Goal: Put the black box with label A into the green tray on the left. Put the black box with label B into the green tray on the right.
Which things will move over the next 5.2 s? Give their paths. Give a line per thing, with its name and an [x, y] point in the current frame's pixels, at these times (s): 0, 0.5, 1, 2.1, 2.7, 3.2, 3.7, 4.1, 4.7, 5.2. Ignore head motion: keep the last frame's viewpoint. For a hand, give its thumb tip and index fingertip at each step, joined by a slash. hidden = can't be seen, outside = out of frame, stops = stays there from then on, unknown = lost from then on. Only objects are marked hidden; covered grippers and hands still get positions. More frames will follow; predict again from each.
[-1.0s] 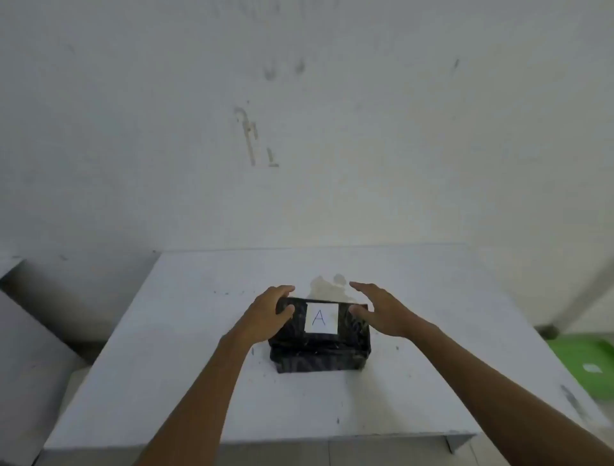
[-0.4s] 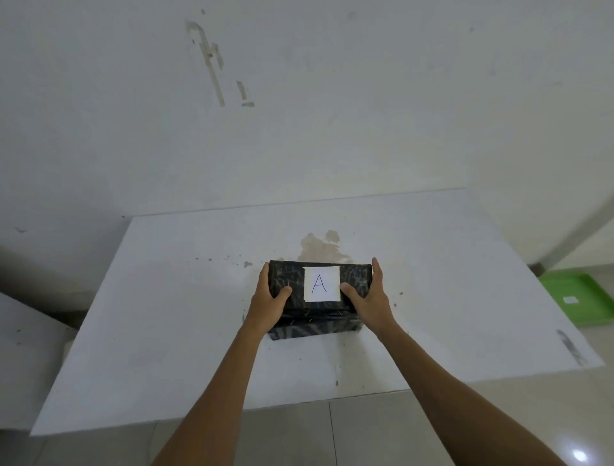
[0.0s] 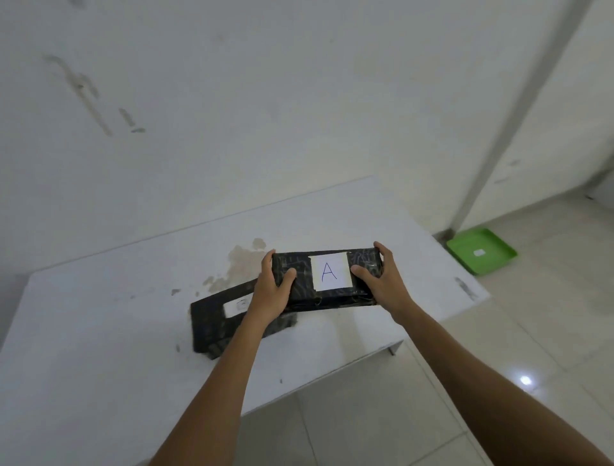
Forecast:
black box with label A: [328, 278] [502, 239] [511, 197] [415, 262] [406, 276] stops
left hand: [293, 267]/[274, 250] [480, 231]/[445, 212] [489, 194]/[460, 185] [405, 261]/[395, 261] [398, 276]/[384, 274] [435, 226]/[427, 225] [424, 191]/[407, 188] [355, 286]/[333, 279] [235, 327]/[220, 314] [203, 314]/[187, 298]
right hand: [353, 266]/[374, 243] [522, 231]/[535, 213] [526, 187]/[530, 174] [423, 256]/[425, 248] [416, 272]/[417, 265] [450, 219]/[442, 211] [448, 176]/[429, 164] [389, 240]/[364, 223] [292, 291]/[276, 271] [271, 289]/[277, 262]

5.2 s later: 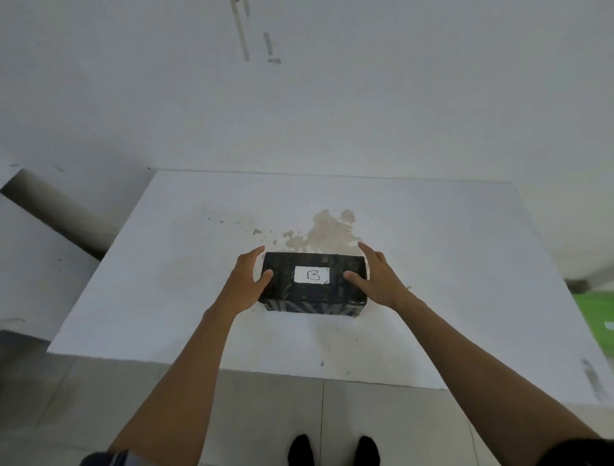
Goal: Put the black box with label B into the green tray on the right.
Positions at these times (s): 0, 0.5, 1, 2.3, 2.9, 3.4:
black box with label B: [313, 282] [338, 282] [590, 312] outside outside outside
left hand: [272, 269]/[263, 247] [307, 272]/[290, 245] [558, 279]/[532, 241] outside outside outside
right hand: [344, 273]/[360, 246] [372, 276]/[386, 263] outside outside outside outside

